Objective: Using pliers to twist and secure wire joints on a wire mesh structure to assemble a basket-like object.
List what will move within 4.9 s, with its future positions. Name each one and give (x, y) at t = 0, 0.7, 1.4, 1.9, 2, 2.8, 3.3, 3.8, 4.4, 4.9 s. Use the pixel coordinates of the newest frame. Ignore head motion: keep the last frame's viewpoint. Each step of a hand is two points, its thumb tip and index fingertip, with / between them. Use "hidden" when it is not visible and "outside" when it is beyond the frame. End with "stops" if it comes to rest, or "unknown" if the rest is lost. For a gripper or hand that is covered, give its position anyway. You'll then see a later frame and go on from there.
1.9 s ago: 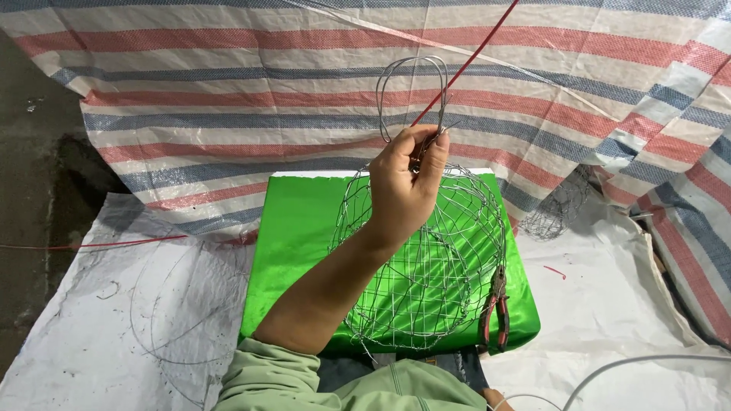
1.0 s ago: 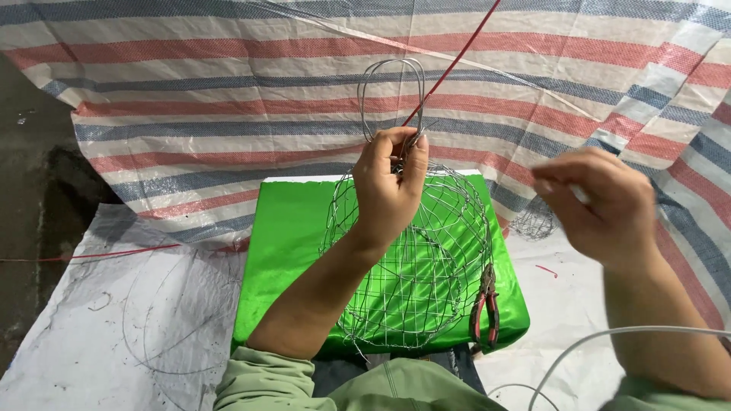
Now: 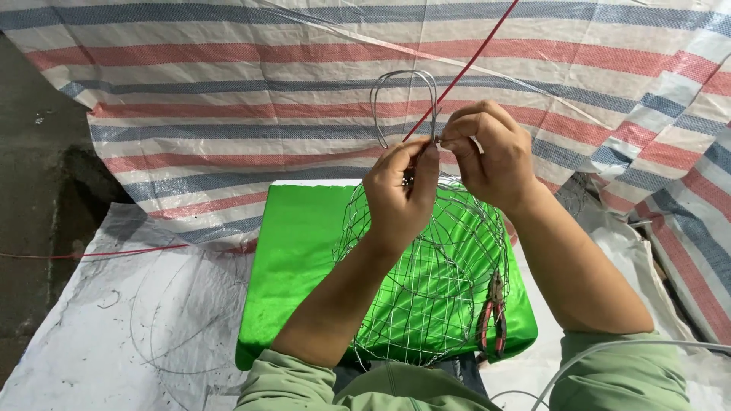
wire mesh basket with hook: (423, 249) (367, 225) (366, 217) (363, 216) (362, 217) (372, 214) (380, 213) (376, 218) (386, 219) (390, 219)
red and black handled pliers: (493, 304) (493, 304) (502, 297) (471, 198) (442, 177) (418, 76) (421, 77) (444, 75) (452, 105) (451, 112)
left hand: (434, 147)/(436, 147) (379, 104)/(384, 108) (349, 107)/(348, 82) (373, 146)/(340, 111) (370, 138)/(345, 114) (386, 152)/(380, 116) (400, 151)/(384, 111) (395, 134)/(377, 97) (404, 100)/(390, 94) (405, 92)/(391, 96)
right hand: (442, 135)/(444, 135) (500, 297)/(515, 291) (501, 308)/(511, 297) (515, 218)/(497, 206) (484, 200)/(471, 180) (432, 56)/(433, 52) (440, 71)/(451, 67) (493, 64)/(485, 71) (463, 128)/(459, 113) (451, 134)/(452, 126)

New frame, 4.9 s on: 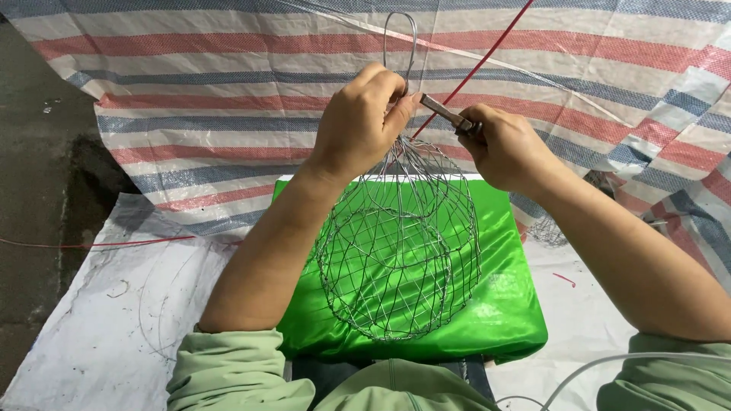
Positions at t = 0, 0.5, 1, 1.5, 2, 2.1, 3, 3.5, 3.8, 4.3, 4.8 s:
red and black handled pliers: (468, 127) (447, 141) (442, 172) (445, 169) (444, 171) (442, 170) (484, 155) (481, 174) (476, 199) (481, 196) (472, 138)
left hand: (417, 96)/(402, 99) (415, 90)/(404, 95) (408, 91)/(406, 102) (403, 100)/(410, 94) (400, 91)/(413, 104) (403, 93)/(414, 108) (382, 170)/(379, 125) (393, 216)/(370, 155) (391, 206)/(373, 152) (410, 236)/(367, 159) (402, 232)/(370, 152)
right hand: (464, 138)/(465, 130) (434, 157)/(432, 141) (423, 175)/(425, 148) (424, 173)/(426, 148) (423, 174)/(424, 152) (422, 176)/(421, 152) (462, 165)/(461, 147) (458, 180)/(462, 159) (449, 205)/(451, 186) (454, 197)/(458, 180) (476, 112)/(467, 97)

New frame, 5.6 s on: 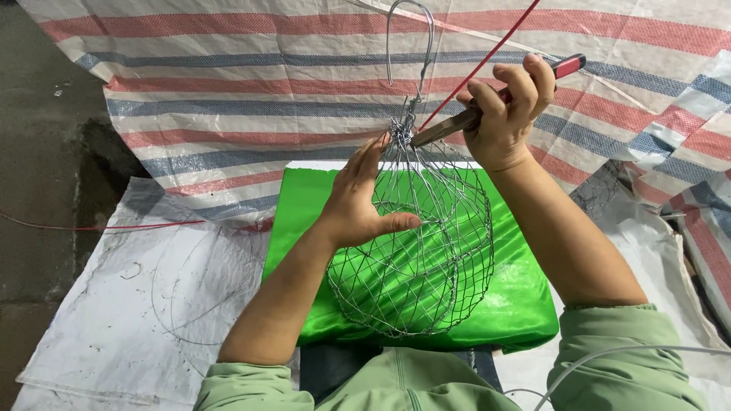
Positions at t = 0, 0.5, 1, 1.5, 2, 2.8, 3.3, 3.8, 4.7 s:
red and black handled pliers: (484, 112) (484, 115) (511, 156) (488, 193) (485, 197) (510, 157) (517, 160) (514, 165) (504, 140)
left hand: (418, 219)/(382, 138) (416, 217)/(384, 139) (415, 155)/(391, 91) (408, 154)/(397, 106) (406, 156)/(394, 113) (391, 160)/(382, 119) (390, 142)/(388, 121) (420, 87)/(419, 75) (406, 82)/(411, 67)
right hand: (464, 94)/(475, 84) (476, 87)/(478, 84) (471, 159)/(474, 151) (452, 192)/(456, 181) (456, 192)/(460, 186) (476, 168)/(481, 151) (479, 168)/(484, 135) (481, 170)/(482, 132) (475, 152)/(501, 151)

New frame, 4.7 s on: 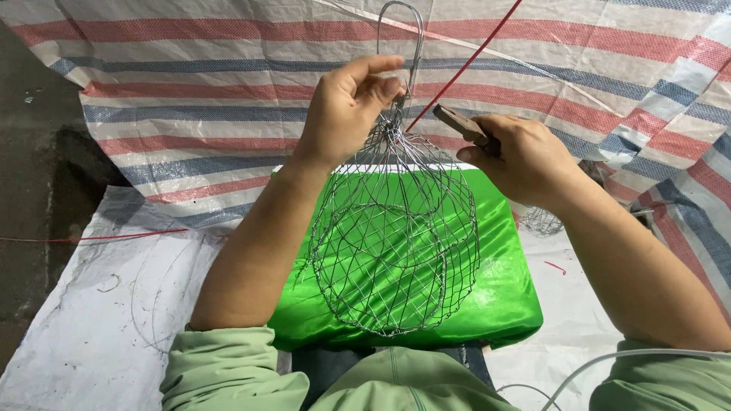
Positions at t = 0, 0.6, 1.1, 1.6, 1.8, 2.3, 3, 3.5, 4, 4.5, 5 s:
red and black handled pliers: (487, 140) (448, 84) (435, 77) (434, 76) (431, 73) (443, 111) (428, 113) (440, 104) (463, 135) (454, 129) (446, 137)
left hand: (395, 86)/(400, 71) (395, 116)/(392, 109) (388, 127)/(390, 119) (396, 117)/(380, 116) (398, 118)/(385, 121) (383, 103)/(391, 87) (402, 82)/(412, 86) (400, 85)/(414, 81) (396, 110)/(401, 101) (407, 114)/(409, 115) (409, 114)/(413, 118)
right hand: (461, 152)/(484, 151) (413, 92)/(423, 87) (401, 90)/(414, 95) (399, 88)/(414, 91) (397, 92)/(411, 91) (407, 125)/(408, 109) (409, 110)/(414, 116) (404, 107)/(406, 108) (450, 140)/(453, 111) (441, 136)/(453, 129) (440, 147)/(445, 135)

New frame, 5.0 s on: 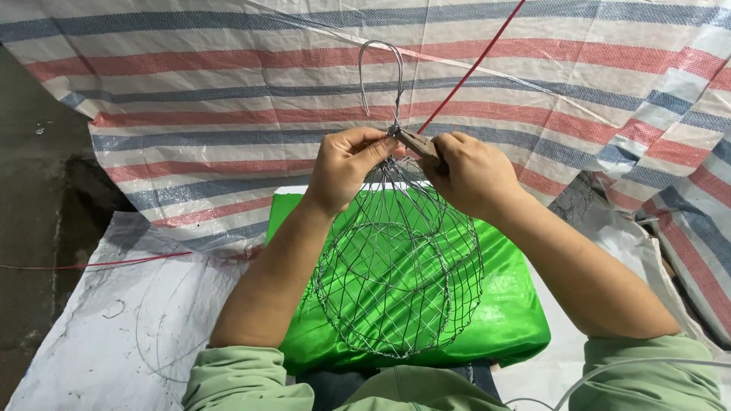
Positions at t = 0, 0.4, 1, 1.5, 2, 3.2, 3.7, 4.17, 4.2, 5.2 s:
red and black handled pliers: (440, 158) (438, 156) (444, 158) (456, 156) (487, 141) (494, 161) (446, 150) (441, 159) (441, 159) (438, 166)
left hand: (401, 138)/(405, 142) (412, 173)/(398, 143) (408, 169)/(399, 148) (412, 162)/(404, 156) (411, 196)/(365, 150) (391, 229)/(358, 185) (409, 191)/(376, 147) (404, 186)/(379, 148) stops
right hand: (434, 168)/(439, 155) (428, 161)/(437, 155) (423, 175)/(436, 176) (430, 183)/(450, 190) (462, 158)/(461, 151) (487, 180)/(478, 142) (448, 170)/(440, 154) (448, 167)/(432, 129) (447, 166)/(431, 127) (430, 183)/(428, 144)

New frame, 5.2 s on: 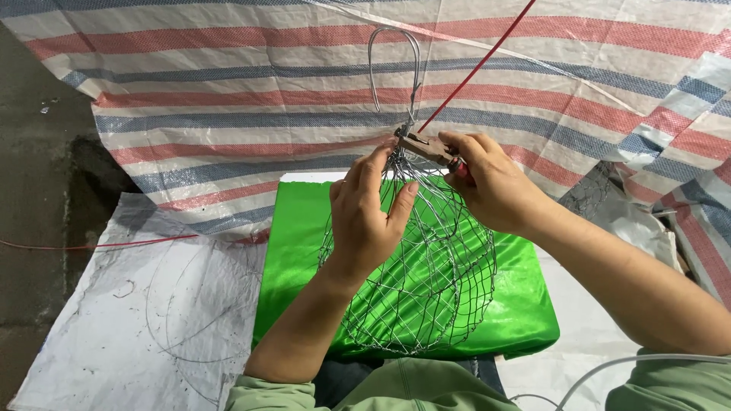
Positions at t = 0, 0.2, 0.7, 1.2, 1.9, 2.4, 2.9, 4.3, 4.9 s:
wire mesh basket with hook: (408, 242) (409, 243) (410, 244) (413, 245) (416, 245) (407, 247) (407, 225) (406, 235) (408, 235)
red and black handled pliers: (452, 160) (453, 160) (452, 162) (463, 160) (517, 189) (515, 253) (532, 203) (470, 147) (470, 159)
left hand: (414, 185)/(390, 148) (413, 185)/(391, 148) (416, 187)/(392, 149) (414, 187)/(391, 148) (379, 133)/(387, 117) (368, 211)/(368, 162) (362, 205)/(343, 149) (373, 209)/(359, 172) (373, 211)/(360, 174)
right hand: (443, 177)/(442, 136) (444, 178)/(445, 140) (446, 175)/(450, 146) (460, 172)/(461, 149) (493, 212)/(501, 201) (496, 267)/(487, 267) (511, 218)/(515, 230) (478, 154)/(467, 123) (480, 159)/(470, 144)

